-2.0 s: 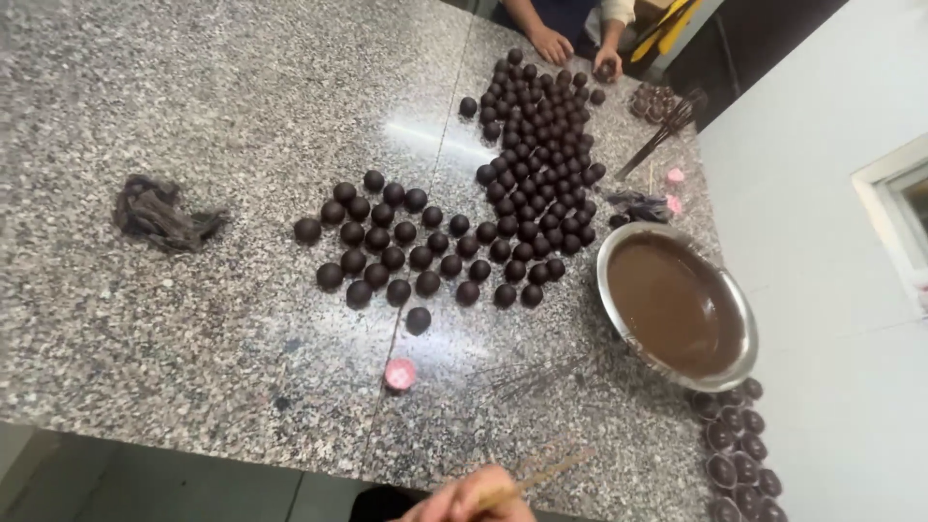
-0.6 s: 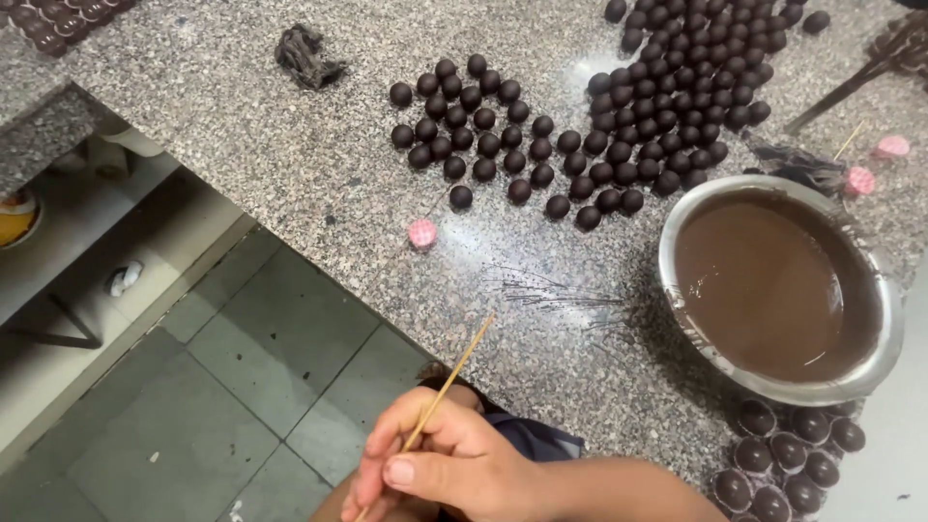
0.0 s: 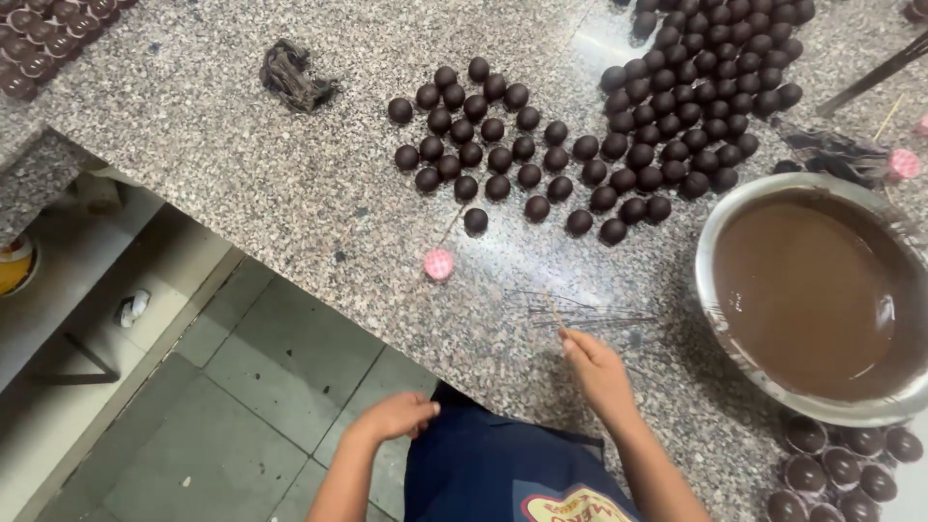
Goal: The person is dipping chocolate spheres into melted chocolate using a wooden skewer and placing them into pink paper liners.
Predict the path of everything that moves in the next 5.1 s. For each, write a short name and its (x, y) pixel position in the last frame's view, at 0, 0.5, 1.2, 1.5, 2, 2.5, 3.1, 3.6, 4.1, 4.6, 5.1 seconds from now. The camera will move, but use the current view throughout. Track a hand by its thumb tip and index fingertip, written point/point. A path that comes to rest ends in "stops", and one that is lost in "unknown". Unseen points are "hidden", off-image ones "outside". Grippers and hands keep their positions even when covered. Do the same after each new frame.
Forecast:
wooden skewer: (558, 319) (501, 259) (484, 243) (491, 248) (577, 322) (776, 351) (784, 307) (794, 309) (791, 312) (798, 325) (822, 332)
chocolate sphere: (476, 222) (476, 222) (470, 240) (478, 244) (568, 305) (755, 317) (744, 284) (749, 288) (747, 295) (734, 303) (761, 295)
stack of pink paper liners: (438, 264) (438, 264) (438, 264) (438, 264) (440, 280) (466, 303) (471, 325) (473, 317) (478, 319) (483, 328) (491, 331)
left hand: (435, 409)/(427, 414) (437, 232)/(434, 214) (454, 233)/(456, 209) (444, 221)/(446, 201) (440, 268)/(431, 267) (458, 299)/(456, 294) (461, 326)/(452, 302) (456, 337)/(447, 334) (462, 336)/(453, 328) (459, 330)/(457, 315) (469, 322)/(474, 310)
right hand: (565, 343)/(557, 334) (510, 266)/(515, 265) (494, 251)/(499, 254) (499, 256)/(502, 257) (584, 337)/(583, 335) (781, 369)/(779, 369) (797, 320)/(798, 324) (808, 321)/(809, 323) (803, 329)/(811, 324) (818, 335)/(819, 333) (834, 347)/(841, 354)

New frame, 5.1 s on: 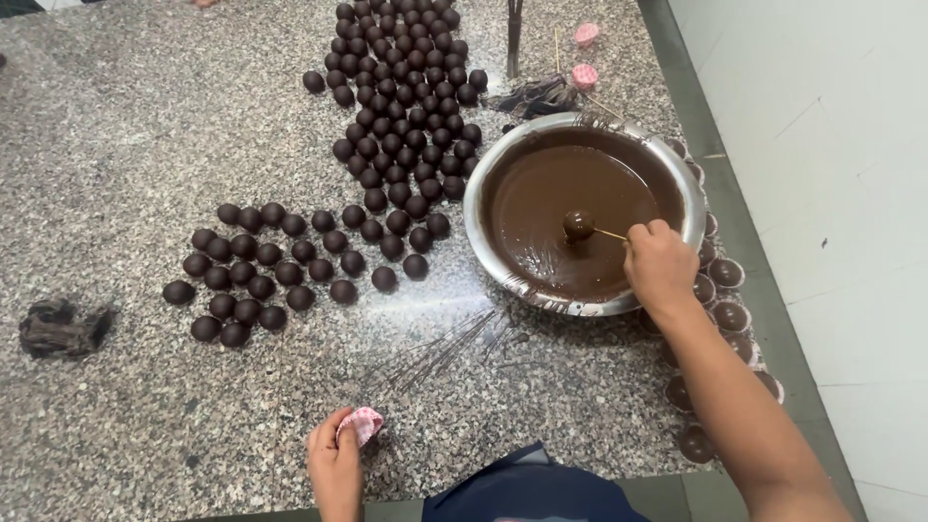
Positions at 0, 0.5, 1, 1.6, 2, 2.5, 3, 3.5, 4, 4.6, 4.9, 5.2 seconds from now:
wooden skewer: (612, 235) (614, 239) (613, 230) (609, 245) (606, 251) (599, 260) (595, 266) (592, 268) stops
chocolate sphere: (577, 225) (581, 227) (584, 213) (578, 227) (574, 233) (567, 243) (562, 248) (557, 250) (556, 255) stops
pink paper liner: (355, 426) (368, 420) (375, 425) (386, 422) (394, 423) (399, 424) (404, 424) (414, 426) (419, 427) (421, 426) (422, 423) (425, 419)
stack of pink paper liners: (370, 421) hidden hidden (346, 422) stops
left hand: (345, 427)/(347, 412) (359, 413)/(364, 401) (368, 418)/(371, 403) (380, 410)/(386, 398) (391, 411)/(397, 399) (396, 414)/(403, 400) (402, 411)/(410, 399) (409, 415)/(419, 401) (415, 416)/(424, 403) (414, 413)/(427, 400) (403, 408)/(426, 399) (405, 404)/(432, 396)
right hand: (628, 241)/(635, 243) (627, 246)/(642, 254) (627, 240)/(631, 239) (622, 256)/(624, 254) (619, 260)/(622, 257) (613, 268)/(616, 265) (609, 273)/(612, 271) (605, 278)/(609, 276) stops

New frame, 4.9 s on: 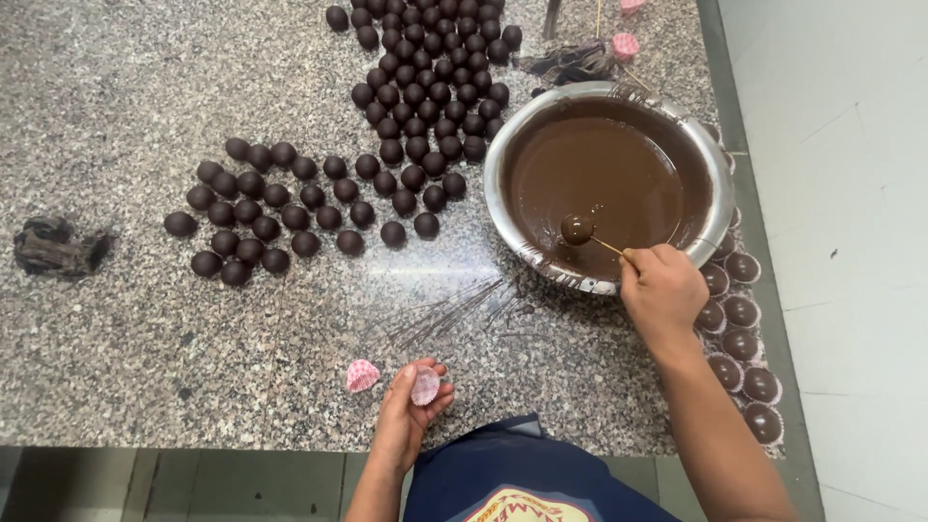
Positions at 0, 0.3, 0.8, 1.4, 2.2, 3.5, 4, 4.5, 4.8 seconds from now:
wooden skewer: (610, 248) (607, 247) (602, 252) (592, 265) (504, 329) (223, 447) (103, 426) (27, 355) outside
chocolate sphere: (577, 229) (574, 226) (567, 235) (550, 246) (468, 320) (213, 431) (107, 413) (21, 349) outside
pink paper liner: (425, 386) (428, 382) (445, 357) (471, 320) (471, 334) (216, 445) (107, 427) (7, 360) outside
left hand: (407, 370)/(430, 363) (409, 365)/(436, 360) (422, 339)/(452, 336) (445, 299)/(478, 300) (431, 303)/(473, 300) (155, 444)/(198, 418) (29, 433)/(90, 404) outside/(16, 380) outside
right hand: (624, 257)/(627, 256) (622, 256)/(625, 256) (617, 264)/(620, 262) (605, 270)/(609, 268) (518, 330)/(524, 334) (232, 453)/(239, 444) (113, 432)/(126, 424) (36, 359)/(52, 362) outside

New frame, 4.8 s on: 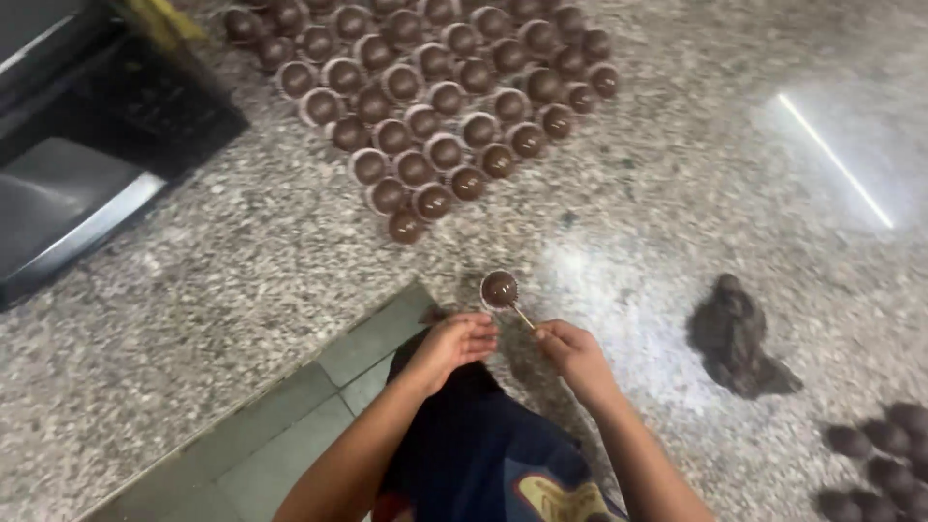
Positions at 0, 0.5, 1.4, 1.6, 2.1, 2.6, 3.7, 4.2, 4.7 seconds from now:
wooden skewer: (525, 318) (460, 276) (450, 270) (447, 270) (542, 331) outside outside outside outside
chocolate sphere: (499, 289) (439, 252) (430, 241) (430, 243) (430, 243) (430, 243) hidden hidden hidden
pink paper liner: (496, 302) (433, 263) (421, 249) (422, 249) (422, 249) (422, 249) hidden hidden hidden
dark crumpled rag: (737, 341) (737, 341) (737, 341) (737, 341) (737, 341) (748, 369) (715, 315) stops
left hand: (471, 324)/(487, 321) (427, 272)/(452, 269) (416, 257)/(440, 257) (414, 254)/(440, 253) (469, 320)/(488, 319) (721, 368)/(738, 336) outside outside outside
right hand: (542, 338)/(533, 339) (474, 287)/(470, 290) (458, 289)/(472, 289) (457, 294)/(465, 295) (552, 367)/(558, 371) outside outside outside outside

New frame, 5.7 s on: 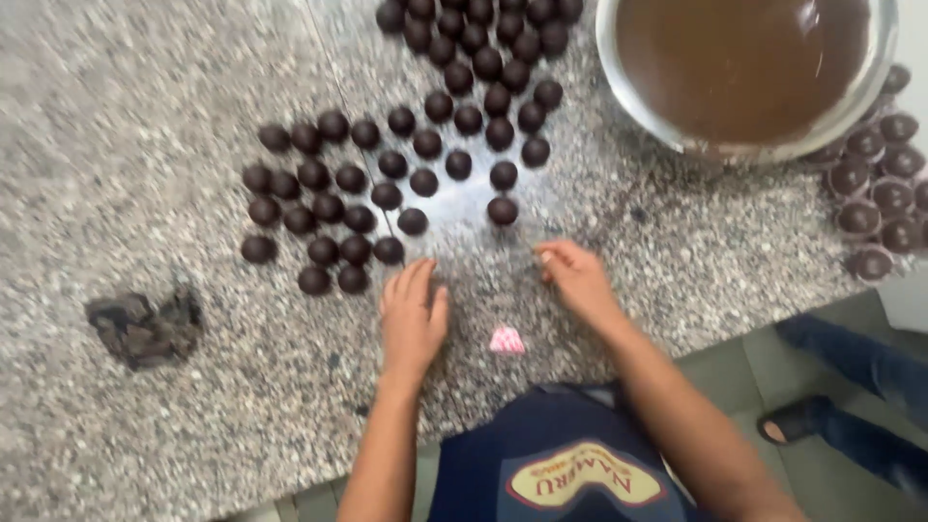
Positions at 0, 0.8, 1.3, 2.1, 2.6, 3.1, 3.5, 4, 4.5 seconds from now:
wooden skewer: (531, 244) (785, 101) (748, 52) (748, 53) (743, 58) (738, 68) (760, 56) (771, 68) (768, 77)
chocolate sphere: (502, 210) (752, 73) (716, 40) (702, 50) (701, 51) (696, 66) (713, 40) (723, 45) (722, 55)
stack of pink paper liners: (506, 341) (514, 340) (524, 339) (547, 329) (541, 329) (554, 317) (554, 325) (565, 326) (578, 320)
left hand: (443, 291)/(429, 260) (506, 338)/(512, 326) (518, 337)/(518, 310) (548, 325)/(542, 316) (544, 322)/(535, 318) (548, 317)/(544, 300) (554, 324)/(543, 304) (562, 318)/(553, 309) (570, 316)/(562, 306)
right hand: (545, 257)/(536, 251) (804, 117)/(799, 113) (771, 54)/(767, 55) (769, 57)/(766, 53) (763, 59)/(760, 61) (765, 66)/(760, 70) (782, 64)/(777, 62) (789, 83)/(788, 79) (788, 89)/(787, 84)

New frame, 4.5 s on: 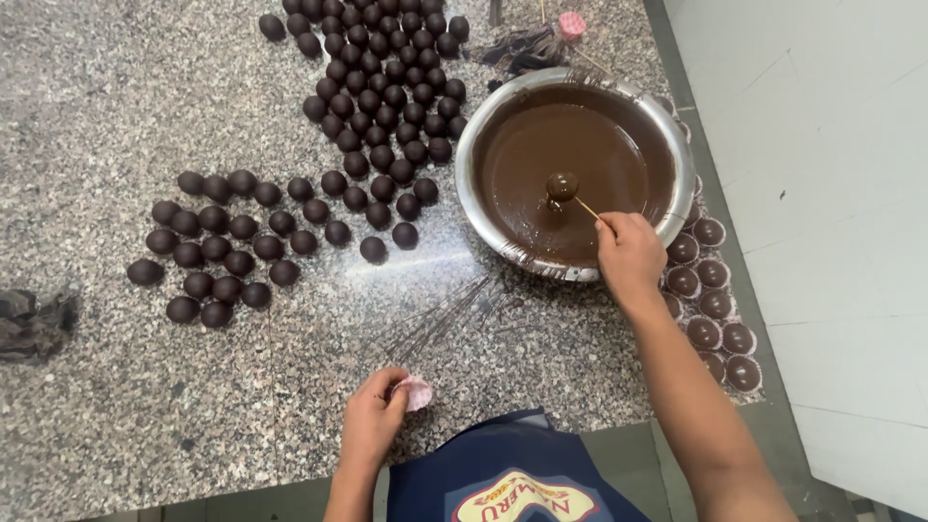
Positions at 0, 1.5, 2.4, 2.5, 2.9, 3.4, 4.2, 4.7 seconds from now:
wooden skewer: (587, 209) (584, 225) (581, 231) (580, 231) (591, 230) (581, 247) (530, 306) (511, 334)
chocolate sphere: (561, 186) (553, 206) (552, 210) (550, 211) (557, 202) (551, 224) (491, 286) (474, 317)
stack of pink paper liners: (415, 393) (416, 389) (372, 423) stops
pink paper liner: hidden hidden (424, 366) (427, 361) (433, 354) (445, 351) (473, 305) (473, 330)
left hand: (403, 387)/(400, 376) (410, 375)/(419, 361) (418, 357)/(425, 338) (421, 352)/(428, 334) (429, 346)/(438, 328) (438, 340)/(448, 325) (444, 281)/(482, 282) (439, 295)/(475, 296)
right hand: (601, 221)/(602, 217) (597, 238)/(598, 236) (596, 245)/(597, 243) (596, 246)/(597, 244) (600, 245)/(603, 239) (596, 259)/(598, 257) (548, 317)/(548, 309) (525, 343)/(528, 338)

